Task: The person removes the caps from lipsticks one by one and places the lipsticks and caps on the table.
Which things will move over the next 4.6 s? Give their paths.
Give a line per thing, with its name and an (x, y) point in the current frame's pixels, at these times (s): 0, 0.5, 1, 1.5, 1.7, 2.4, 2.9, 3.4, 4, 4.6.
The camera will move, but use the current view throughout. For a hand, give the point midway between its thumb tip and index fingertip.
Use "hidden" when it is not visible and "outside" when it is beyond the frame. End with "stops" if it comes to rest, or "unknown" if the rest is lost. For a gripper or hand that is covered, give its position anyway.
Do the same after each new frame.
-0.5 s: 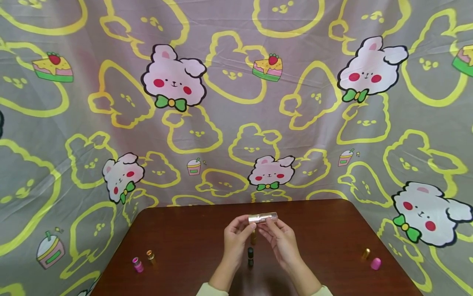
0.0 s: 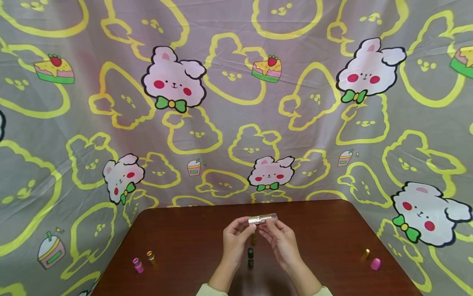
silver lipstick tube: (257, 220) (258, 221) (246, 221) (234, 220) (231, 223) (213, 230) (202, 235) (190, 238) (180, 238) (173, 237)
clear lipstick cap: (269, 217) (270, 219) (289, 215) (296, 218) (301, 220) (321, 228) (337, 235) (350, 242) (351, 250) (351, 254)
left hand: (253, 224) (253, 225) (239, 225) (227, 225) (224, 227) (207, 231) (198, 235) (189, 241) (179, 242) (173, 242)
right hand: (265, 220) (266, 222) (286, 217) (293, 221) (298, 223) (318, 229) (336, 236) (347, 244) (348, 256) (350, 260)

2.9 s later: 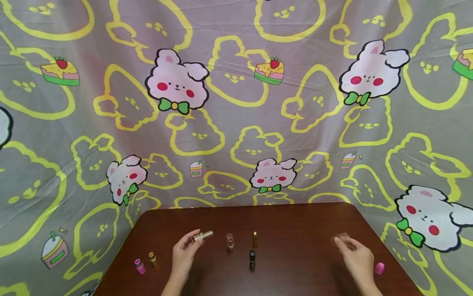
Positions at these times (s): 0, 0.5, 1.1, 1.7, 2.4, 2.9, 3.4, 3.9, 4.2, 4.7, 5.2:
silver lipstick tube: (203, 236) (191, 239) (181, 239) (175, 238) (172, 242) stops
clear lipstick cap: (340, 238) (353, 245) (354, 253) (354, 257) stops
left hand: (200, 236) (191, 242) (181, 243) (175, 243) (173, 245) stops
right hand: (338, 239) (350, 248) (351, 259) (353, 264) (352, 265) (352, 265) (352, 266) (356, 262) (349, 246) (295, 245) (264, 255)

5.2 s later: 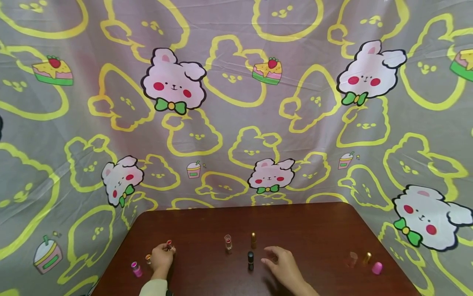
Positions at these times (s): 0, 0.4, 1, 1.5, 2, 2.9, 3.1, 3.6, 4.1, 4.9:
black lipstick tube: (251, 264) (251, 264) (250, 265) (252, 265) (255, 262) (263, 251) (264, 248) (263, 240) (263, 234) (261, 226)
black lipstick cap: (251, 255) (251, 255) (250, 256) (252, 256) (257, 254) (270, 245) (273, 241) (276, 234) (278, 230) (277, 225)
left hand: (171, 250) (170, 249) (170, 250) (169, 250) (169, 250) (169, 238) (170, 235) (185, 227) (204, 222) (226, 223)
right hand: (263, 256) (251, 258) (248, 258) (250, 259) (254, 256) (267, 248) (270, 245) (274, 236) (277, 230) (276, 224)

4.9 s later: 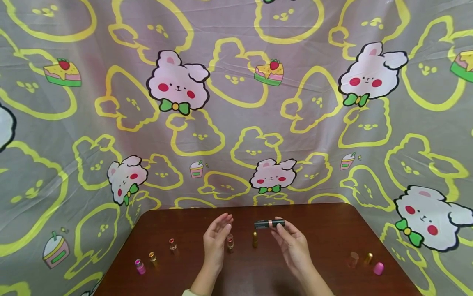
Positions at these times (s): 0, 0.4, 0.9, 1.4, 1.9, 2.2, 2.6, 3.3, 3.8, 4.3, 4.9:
black lipstick tube: (262, 224) (260, 222) (258, 221) (256, 222) (256, 223) (256, 224) (256, 225) (255, 226) (251, 226) (241, 226) (227, 230)
black lipstick cap: (279, 224) (277, 221) (275, 220) (272, 221) (271, 222) (272, 223) (272, 223) (273, 223) (278, 222) (289, 224) (299, 227)
left hand: (228, 221) (236, 222) (246, 222) (251, 223) (252, 223) (252, 225) (253, 226) (251, 227) (245, 227) (236, 228) (221, 232)
right hand: (277, 222) (275, 221) (273, 220) (270, 221) (269, 222) (270, 222) (270, 223) (271, 222) (277, 221) (286, 224) (298, 227)

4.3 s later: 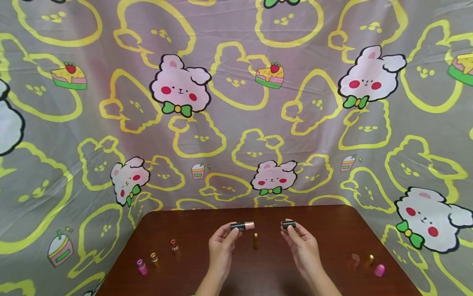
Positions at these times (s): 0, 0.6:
black lipstick tube: (242, 226) (228, 230)
black lipstick cap: (289, 224) (299, 228)
left hand: (237, 228) (222, 232)
right hand: (287, 224) (298, 227)

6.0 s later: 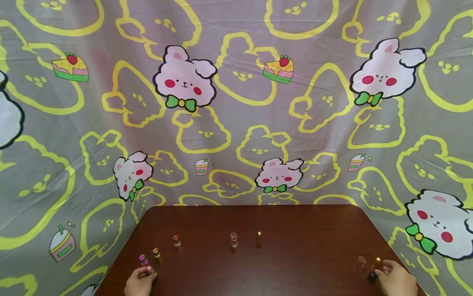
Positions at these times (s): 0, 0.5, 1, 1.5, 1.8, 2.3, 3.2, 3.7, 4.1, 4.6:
slim gold lipstick: (259, 239) (259, 239) (259, 239) (259, 239) (259, 239) (259, 238) (262, 238) (266, 235) (270, 231) (275, 227)
left hand: (151, 274) (152, 273) (151, 274) (151, 274) (151, 274) (151, 274) (152, 274) (152, 273) (146, 269) (161, 247)

